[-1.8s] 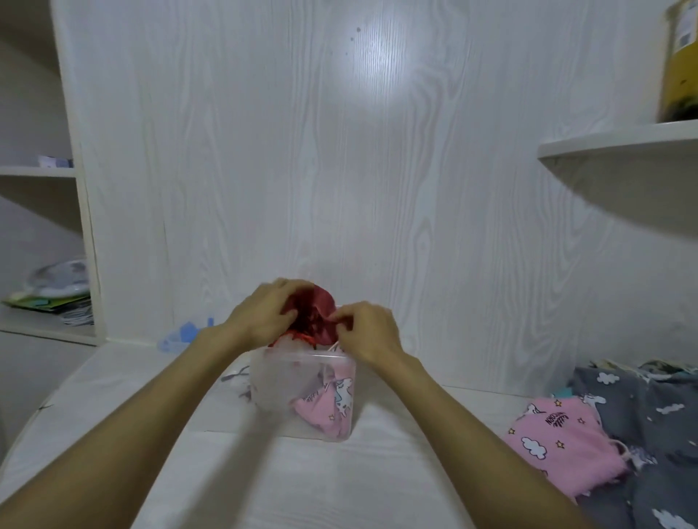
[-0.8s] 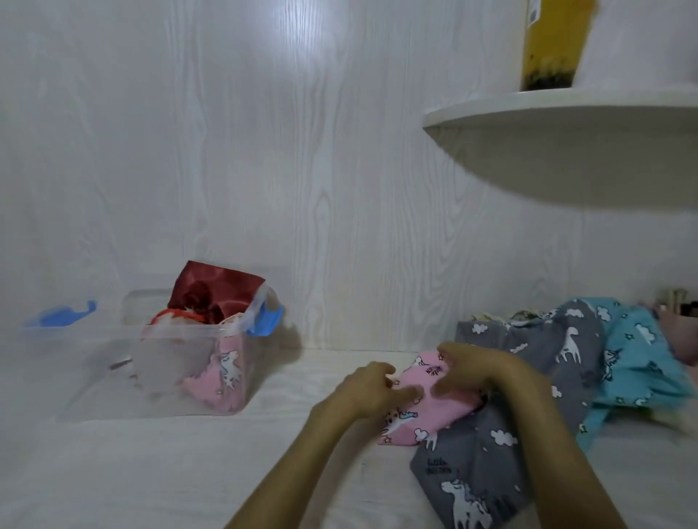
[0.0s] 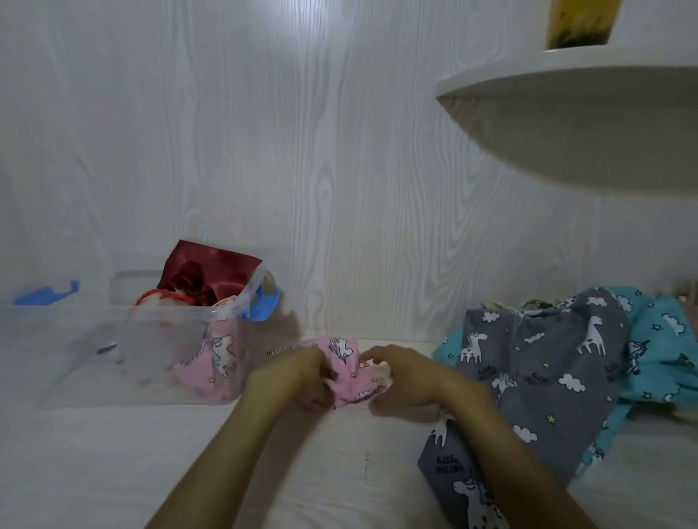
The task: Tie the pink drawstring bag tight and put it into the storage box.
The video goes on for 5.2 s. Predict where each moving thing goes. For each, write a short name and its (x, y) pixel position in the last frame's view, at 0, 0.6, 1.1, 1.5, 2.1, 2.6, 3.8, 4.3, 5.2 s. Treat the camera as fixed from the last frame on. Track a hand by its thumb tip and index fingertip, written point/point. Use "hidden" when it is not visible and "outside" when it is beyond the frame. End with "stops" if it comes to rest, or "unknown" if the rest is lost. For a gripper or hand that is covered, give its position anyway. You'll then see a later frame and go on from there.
pink unicorn drawstring bag: (345, 373) (343, 352) (359, 341) (366, 330) (391, 367) (396, 366) (403, 360) (401, 361) (396, 367)
left hand: (323, 401)/(326, 386) (360, 308)/(331, 346) (318, 311)/(336, 306) (311, 283)/(325, 284) (365, 315)/(363, 331) (373, 333)/(373, 340) (360, 276)/(361, 279) (371, 305)/(368, 309) (366, 318)/(365, 333)
right hand: (371, 402)/(357, 357) (383, 336)/(392, 357) (396, 341)/(383, 338) (429, 295)/(434, 317) (464, 305)/(466, 333) (398, 334)/(398, 337) (420, 285)/(421, 296) (404, 289)/(406, 302) (391, 294)/(392, 305)

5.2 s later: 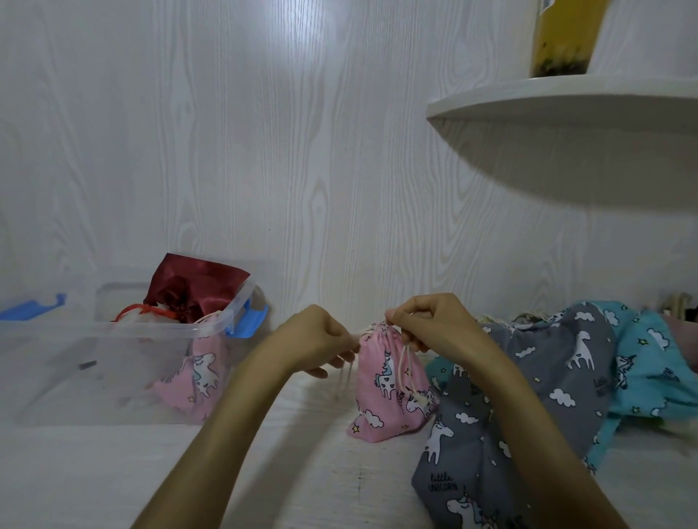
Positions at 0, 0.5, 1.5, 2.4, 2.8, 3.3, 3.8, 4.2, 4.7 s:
pink unicorn drawstring bag: (389, 386) (386, 390) (363, 438) (357, 395) (360, 394) (361, 395) stops
left hand: (360, 334)/(358, 349) (362, 306)/(370, 311) (403, 382)/(388, 409) (378, 335)/(380, 330) (374, 331)/(376, 320) (376, 325)/(374, 320) (384, 330)/(375, 325) (378, 322)/(378, 325) (368, 317)/(372, 321)
right hand: (384, 310)/(385, 321) (369, 330)/(370, 343) (380, 328)/(362, 313) (390, 334)/(390, 366) (371, 345)/(368, 340) (376, 330)/(374, 353) (381, 335)/(373, 338) (372, 322)/(388, 325) (381, 310)/(375, 320)

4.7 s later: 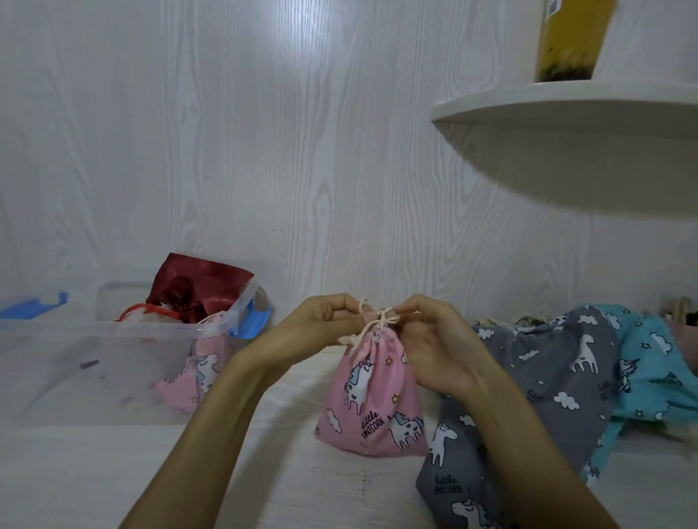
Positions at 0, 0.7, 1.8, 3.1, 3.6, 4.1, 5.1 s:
pink unicorn drawstring bag: (372, 395) (375, 397) (349, 397) (351, 402) (369, 428) (370, 408) (370, 393)
left hand: (373, 319)/(378, 323) (367, 316)/(371, 319) (366, 312)/(363, 326) (335, 315)/(348, 314) (402, 388)/(397, 416) (380, 333)/(388, 357) (360, 340)/(360, 333)
right hand: (387, 312)/(382, 322) (380, 300)/(385, 314) (386, 310)/(408, 337) (378, 367)/(388, 391) (382, 317)/(404, 346) (383, 355)/(373, 340) (367, 339)/(363, 338)

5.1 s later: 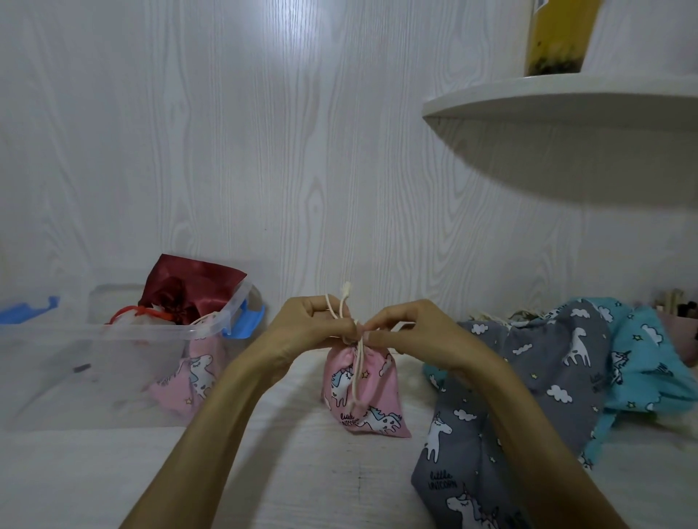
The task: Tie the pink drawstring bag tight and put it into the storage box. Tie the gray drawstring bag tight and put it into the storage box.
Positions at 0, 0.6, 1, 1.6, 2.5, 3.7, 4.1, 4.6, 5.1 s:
pink unicorn drawstring bag: (363, 390) (359, 395) (366, 385) (358, 397) (199, 295) (185, 320) stops
gray unicorn drawstring bag: (489, 420) (489, 420) (489, 420) (489, 420) (489, 420) (514, 430) (400, 356) (347, 373) (313, 374)
left hand: (353, 338)/(353, 331) (356, 318)/(350, 316) (349, 310)/(350, 309) (352, 314)/(359, 315) (159, 294)/(185, 289) (463, 431)/(448, 440) (325, 323)/(332, 317) (325, 377)/(326, 369) (391, 402)/(374, 386)
right hand: (359, 337)/(356, 336) (356, 317)/(350, 328) (382, 305)/(379, 313) (367, 315)/(369, 323) (196, 305)/(193, 296) (495, 407)/(510, 344) (391, 427)/(375, 383) (401, 387)/(399, 367) (397, 449)/(369, 438)

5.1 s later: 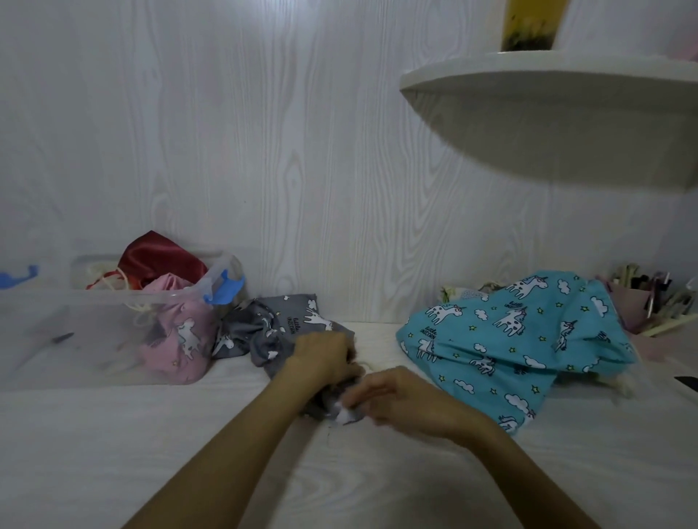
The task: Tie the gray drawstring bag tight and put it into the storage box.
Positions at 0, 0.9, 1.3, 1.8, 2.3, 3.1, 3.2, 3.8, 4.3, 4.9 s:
gray unicorn drawstring bag: (289, 338) (337, 353) (319, 358) (323, 349) (334, 326) (335, 342) (335, 345) (326, 357) (332, 374) (320, 360)
left hand: (363, 364)/(349, 350) (232, 342)/(231, 370) (226, 379)/(212, 346) (346, 377)/(340, 391) (325, 278)/(315, 306) (342, 286)/(334, 326) (332, 276)/(334, 307) (352, 287)/(366, 301) (386, 328)/(397, 352) (343, 292)/(352, 322)
right hand: (363, 402)/(339, 394) (513, 322)/(515, 347) (516, 391)/(518, 362) (396, 369)/(410, 393) (381, 270)/(398, 292) (359, 286)/(370, 311) (350, 297)/(359, 324) (365, 320)/(376, 349) (363, 252)/(343, 280) (362, 297)/(364, 303)

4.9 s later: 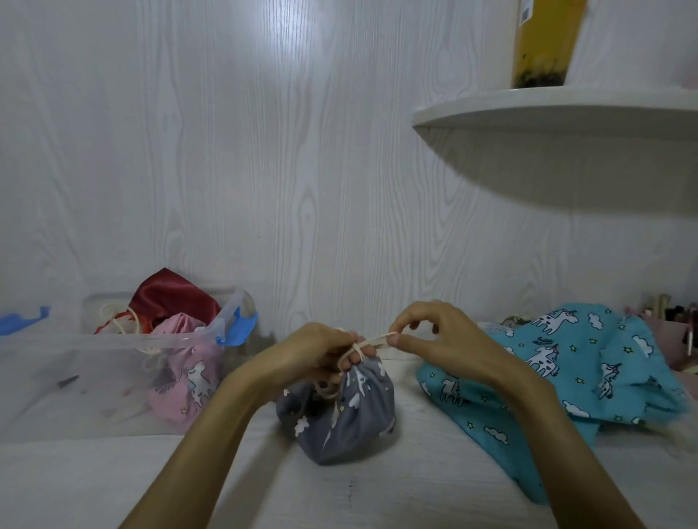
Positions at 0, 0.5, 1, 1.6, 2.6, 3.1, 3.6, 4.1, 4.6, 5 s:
gray unicorn drawstring bag: (340, 409) (343, 402) (339, 394) (335, 396) (332, 393) (337, 391) (339, 395) (326, 390) (328, 384) (321, 382)
left hand: (362, 332)/(375, 367) (363, 327)/(375, 343) (359, 330)/(365, 325) (350, 331)/(353, 318) (359, 325)/(365, 313) (349, 313)/(353, 321) (357, 322)/(366, 322) (345, 305)/(352, 303) (322, 294)/(325, 300) (313, 281)/(326, 283)
right hand: (383, 337)/(386, 344) (376, 345)/(374, 317) (361, 339)/(362, 349) (351, 345)/(351, 345) (362, 331)/(353, 336) (440, 303)/(450, 310) (372, 335)/(356, 328) (367, 318)/(367, 331) (386, 312)/(381, 331) (372, 337)/(372, 356)

